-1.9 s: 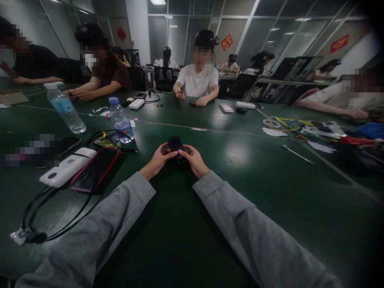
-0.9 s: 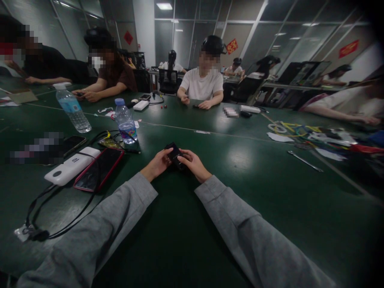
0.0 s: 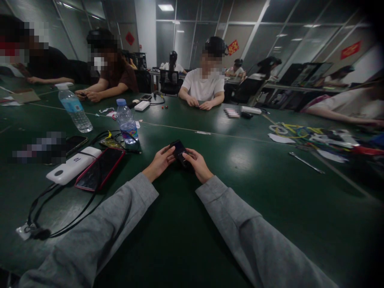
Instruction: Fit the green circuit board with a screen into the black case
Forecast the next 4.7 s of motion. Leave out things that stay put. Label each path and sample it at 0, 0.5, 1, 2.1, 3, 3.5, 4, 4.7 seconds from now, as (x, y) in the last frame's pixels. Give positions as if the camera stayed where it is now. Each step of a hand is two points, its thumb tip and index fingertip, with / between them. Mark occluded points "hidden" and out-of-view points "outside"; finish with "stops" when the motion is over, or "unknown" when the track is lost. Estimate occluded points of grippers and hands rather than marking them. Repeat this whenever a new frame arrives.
black plastic case: (180, 153) (179, 155) (177, 156) (177, 155) (191, 151) (191, 150) (191, 151) (195, 147)
left hand: (174, 148)/(173, 146) (173, 147)/(175, 148) (170, 146)/(175, 149) (165, 144)/(171, 150) stops
right hand: (184, 154)/(183, 149) (182, 155)/(181, 151) (180, 156)/(179, 151) (177, 162)/(179, 150) (191, 154)/(195, 146) (191, 154)/(195, 145) (191, 155)/(195, 146) (192, 153)/(200, 142)

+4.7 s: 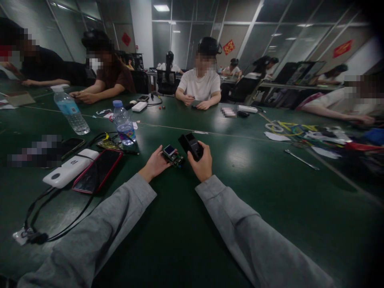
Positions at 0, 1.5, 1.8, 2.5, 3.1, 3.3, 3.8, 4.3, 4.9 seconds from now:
black plastic case: (192, 146) (174, 156) (175, 155) (179, 152) stops
left hand: (163, 146)/(173, 147) (169, 150)/(174, 146) (173, 151)/(174, 148) (178, 156)/(173, 146) stops
right hand: (189, 153)/(196, 142) (178, 156)/(179, 152) (179, 156)/(181, 152) (183, 153)/(185, 149) (184, 153)/(184, 149) (184, 153)/(184, 149) (183, 156)/(185, 149) stops

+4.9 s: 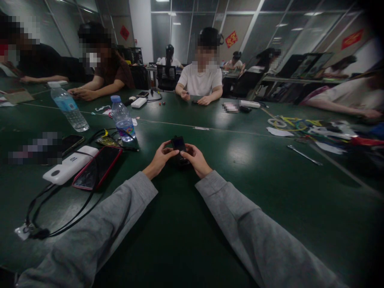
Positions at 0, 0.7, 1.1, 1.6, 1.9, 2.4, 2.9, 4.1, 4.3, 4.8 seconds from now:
black plastic case: (179, 148) (177, 149) (178, 151) (177, 151) (176, 151) (177, 148) (194, 144) (191, 147) stops
green circuit board with screen: hidden hidden hidden hidden hidden (166, 152) (174, 150) stops
left hand: (177, 152)/(173, 141) (178, 151)/(171, 142) (176, 147)/(173, 140) (170, 144)/(173, 146) (168, 143)/(173, 145) (162, 140)/(169, 146) (163, 141)/(171, 143) (174, 148)/(172, 143) stops
right hand: (181, 153)/(184, 145) (179, 154)/(182, 146) (179, 153)/(180, 147) (178, 152)/(178, 148) (178, 153)/(181, 143) (178, 157)/(182, 140) (192, 147)/(199, 140) (190, 151)/(195, 141) stops

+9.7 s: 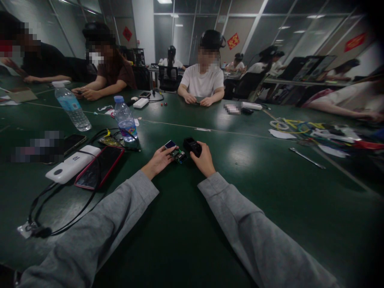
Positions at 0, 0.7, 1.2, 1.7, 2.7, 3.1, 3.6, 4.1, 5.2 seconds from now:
black plastic case: (193, 147) (193, 147) (192, 147) (193, 147) (178, 148) (177, 153) (177, 151) (182, 149) (182, 149)
left hand: (174, 148)/(173, 145) (175, 150)/(175, 145) (174, 149)/(174, 144) (174, 148)/(174, 145) (164, 138)/(172, 146) (169, 141)/(172, 145) (171, 144)/(173, 143) (179, 152)/(176, 142) (180, 155)/(176, 141)
right hand: (192, 152)/(196, 142) (192, 152)/(196, 142) (192, 152)/(196, 142) (192, 152)/(196, 142) (179, 155)/(185, 142) (176, 159)/(182, 148) (179, 153)/(183, 150) (184, 151)/(188, 147) (184, 152)/(191, 152)

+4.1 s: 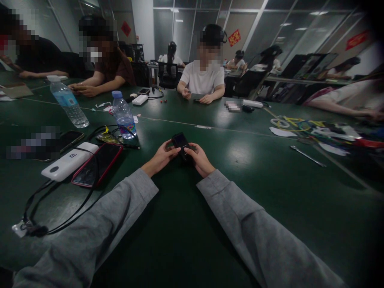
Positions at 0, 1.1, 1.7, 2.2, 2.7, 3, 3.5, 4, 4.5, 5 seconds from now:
black plastic case: (182, 146) (182, 146) (178, 150) (178, 150) (183, 146) (202, 138) (196, 144) stops
green circuit board with screen: hidden hidden hidden hidden (171, 150) (177, 150) stops
left hand: (179, 150)/(176, 139) (180, 152)/(175, 138) (171, 141)/(175, 143) (168, 140)/(172, 143) (165, 139)/(171, 144) (166, 139)/(175, 142) (166, 139)/(175, 142) (168, 141)/(175, 142) stops
right hand: (184, 148)/(188, 145) (185, 149)/(191, 149) (180, 152)/(185, 150) (179, 152)/(183, 147) (183, 152)/(189, 141) (199, 144)/(207, 138) (194, 148)/(200, 141) stops

